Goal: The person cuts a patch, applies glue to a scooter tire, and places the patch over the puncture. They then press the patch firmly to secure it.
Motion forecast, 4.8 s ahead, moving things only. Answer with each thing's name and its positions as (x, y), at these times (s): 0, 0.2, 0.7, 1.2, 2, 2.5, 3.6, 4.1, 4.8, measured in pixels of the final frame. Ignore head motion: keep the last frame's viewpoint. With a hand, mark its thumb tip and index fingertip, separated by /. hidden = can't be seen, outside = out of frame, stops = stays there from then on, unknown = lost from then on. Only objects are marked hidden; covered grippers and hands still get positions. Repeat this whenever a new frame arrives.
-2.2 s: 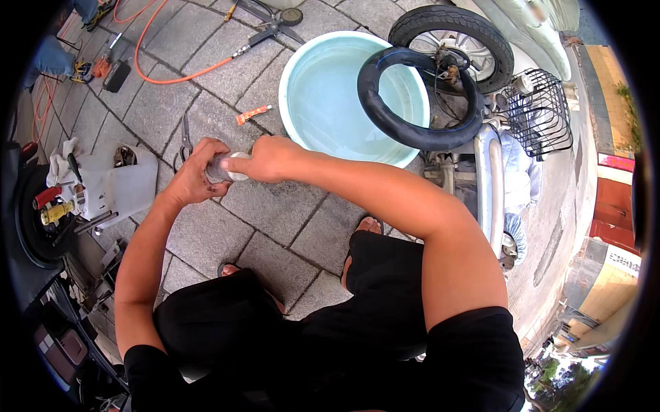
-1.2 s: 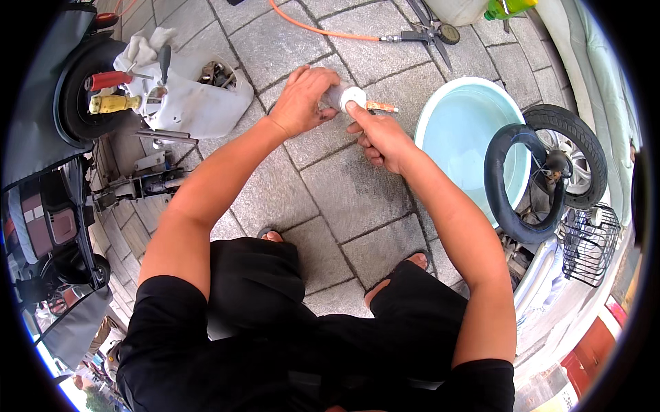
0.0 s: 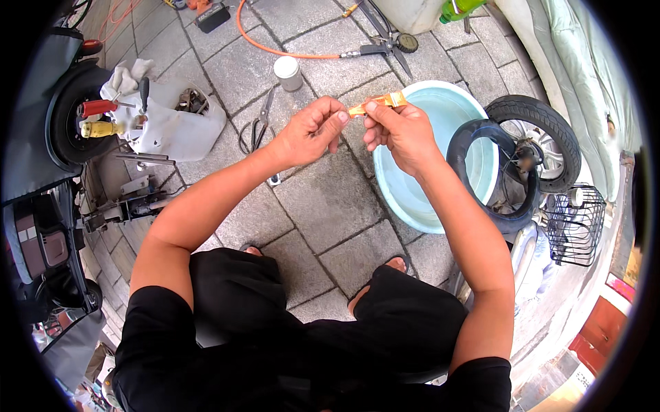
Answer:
orange glue tube: (377, 103) (375, 104) (389, 115) (484, 112) (513, 130) (481, 171) (468, 175) (476, 165) (470, 166)
tiny white glue cap: (345, 113) (343, 112) (322, 144) (310, 162) stops
black rubber inner tube: (493, 175) (493, 175) (493, 175) (493, 175) (490, 176) (484, 185) stops
left hand: (345, 116)/(346, 123) (338, 105)/(338, 130) (329, 132)/(317, 150) (309, 167)/(301, 158) (473, 159)/(452, 144) (450, 187)/(448, 157) (450, 190)/(449, 160) (453, 184)/(450, 155) (452, 179)/(450, 151)
right hand: (371, 106)/(366, 106) (375, 109)/(366, 103) (412, 114)/(389, 110) (501, 137)/(487, 104) (524, 137)/(511, 125) (486, 179)/(484, 179) (473, 181)/(473, 180) (480, 172)/(479, 168) (475, 173)/(473, 171)

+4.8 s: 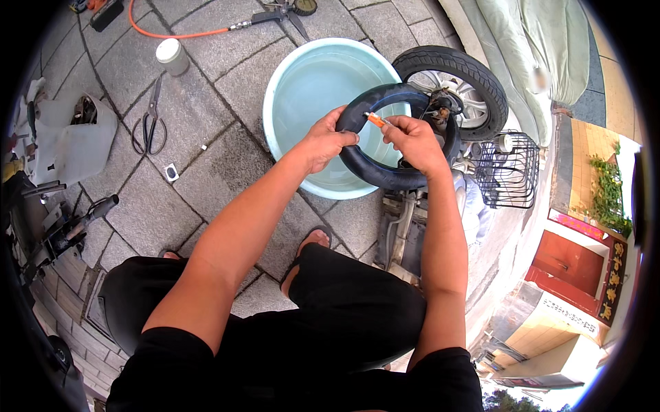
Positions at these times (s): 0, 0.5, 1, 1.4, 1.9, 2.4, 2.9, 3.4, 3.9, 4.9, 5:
orange glue tube: (379, 123) (377, 127) (386, 122) (408, 117) (382, 140) (377, 133) (374, 133) (379, 138) (383, 132) (385, 126) (380, 130)
right hand: (385, 129)/(382, 127) (382, 134)/(385, 130) (394, 130)/(396, 124) (393, 120)/(395, 123) (372, 142)/(372, 120) (369, 135)/(370, 119) (365, 137)/(367, 119) (369, 137)/(370, 121) (369, 134)/(370, 119) (374, 124)/(372, 115) (372, 125)/(370, 115)

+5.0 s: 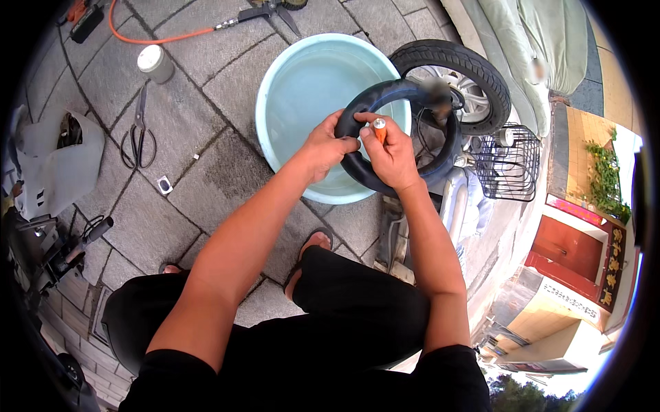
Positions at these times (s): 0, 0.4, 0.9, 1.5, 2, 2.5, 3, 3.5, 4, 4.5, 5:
orange glue tube: (381, 131) (398, 129) (373, 123) (369, 126) (369, 127) (410, 126) (381, 135) (379, 136) (378, 142) (380, 129) (378, 140)
right hand: (372, 126)/(369, 115) (377, 128)/(381, 131) (374, 130)/(380, 141) (373, 133)/(381, 141) (372, 132)/(382, 140) (388, 133)/(393, 131) (375, 140)/(369, 119) (371, 141)/(365, 122) (369, 144)/(363, 127) (372, 137)/(369, 116) (368, 144)/(364, 125)

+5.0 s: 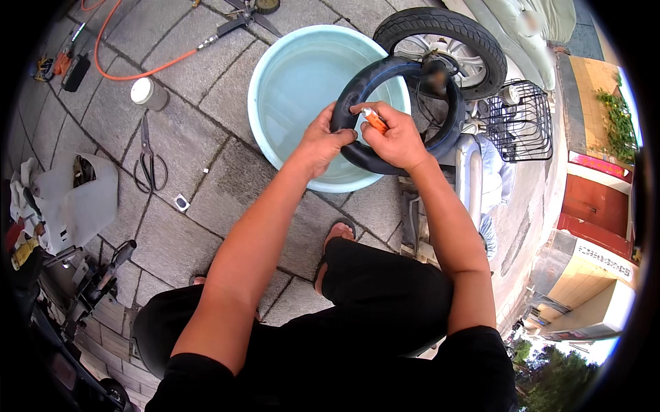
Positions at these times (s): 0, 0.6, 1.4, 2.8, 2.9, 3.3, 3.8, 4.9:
orange glue tube: (375, 121) (378, 120) (374, 117) (374, 116) (389, 114) (409, 91) (397, 86) (374, 123)
black rubber inner tube: (397, 115) (399, 116) (402, 115) (405, 118) (405, 117) (409, 120) (412, 123) (407, 119)
right hand: (366, 126)/(359, 109) (370, 125)/(362, 110) (366, 125)/(359, 110) (368, 123)/(362, 116) (377, 121)/(373, 115) (394, 94)/(395, 96) (379, 88)/(390, 96) (374, 129)/(383, 127)

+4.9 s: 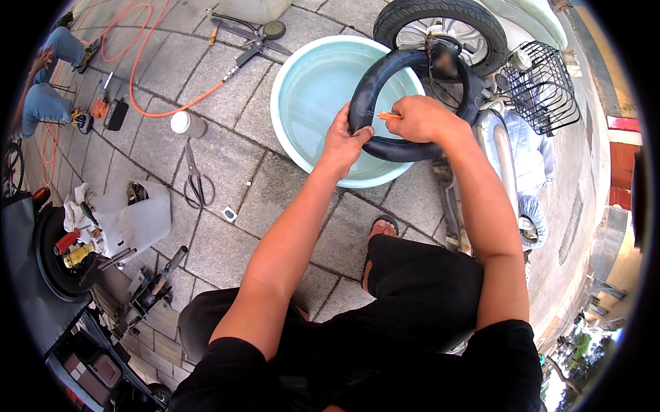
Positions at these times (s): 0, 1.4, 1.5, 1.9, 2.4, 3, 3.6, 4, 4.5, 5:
orange glue tube: (391, 116) (382, 127) (387, 127) (387, 127) (422, 59) (285, 139) (291, 182) (271, 180) stops
left hand: (373, 131)/(357, 103) (372, 129)/(359, 103) (372, 129)/(360, 105) (374, 130)/(362, 105) (365, 119)/(336, 104) (234, 187)/(233, 179) (255, 177)/(256, 173) (247, 172)/(258, 170) (258, 177)/(267, 173) (254, 179)/(258, 171)
right hand: (391, 122)/(401, 119) (384, 133)/(382, 122) (385, 133)/(384, 123) (388, 135)/(385, 123) (397, 64)/(390, 70) (275, 157)/(277, 155) (286, 196)/(291, 191) (269, 195)/(285, 191) (276, 194)/(292, 192) (269, 193)/(282, 195)

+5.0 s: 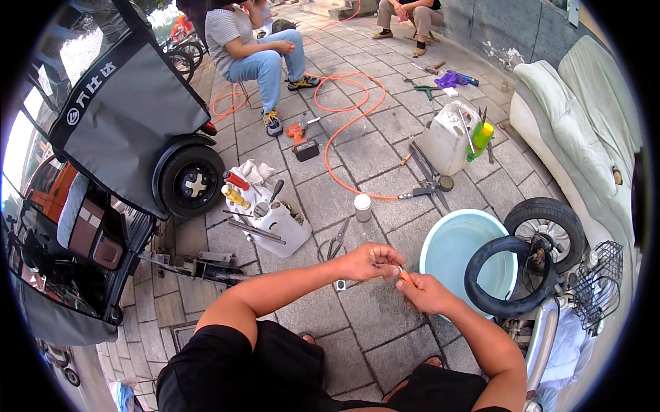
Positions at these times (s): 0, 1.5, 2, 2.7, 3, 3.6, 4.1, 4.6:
small plastic jar with white lid: (363, 207) (363, 207) (363, 207) (380, 234) (388, 245) (387, 257) (369, 284) (391, 269)
orange glue tube: (406, 277) (405, 271) (410, 272) (420, 253) (409, 242) (406, 254) (393, 278) (413, 258)
tiny white glue cap: (399, 268) (400, 267) (404, 260) (417, 242) (403, 232) (396, 246) (383, 276) (407, 251)
left hand: (398, 270)/(401, 268) (402, 262)/(398, 266) (385, 235)/(371, 226) (382, 248)/(377, 224) (387, 262)/(384, 234) (378, 278)/(391, 249) (356, 291)/(380, 285) (379, 289)/(395, 268)
right hand: (399, 285)/(400, 293) (399, 278)/(405, 282) (401, 282)/(406, 282) (410, 258)/(417, 257) (390, 247)/(409, 244) (393, 270)/(402, 250) (396, 290)/(382, 262) (398, 269)/(414, 273)

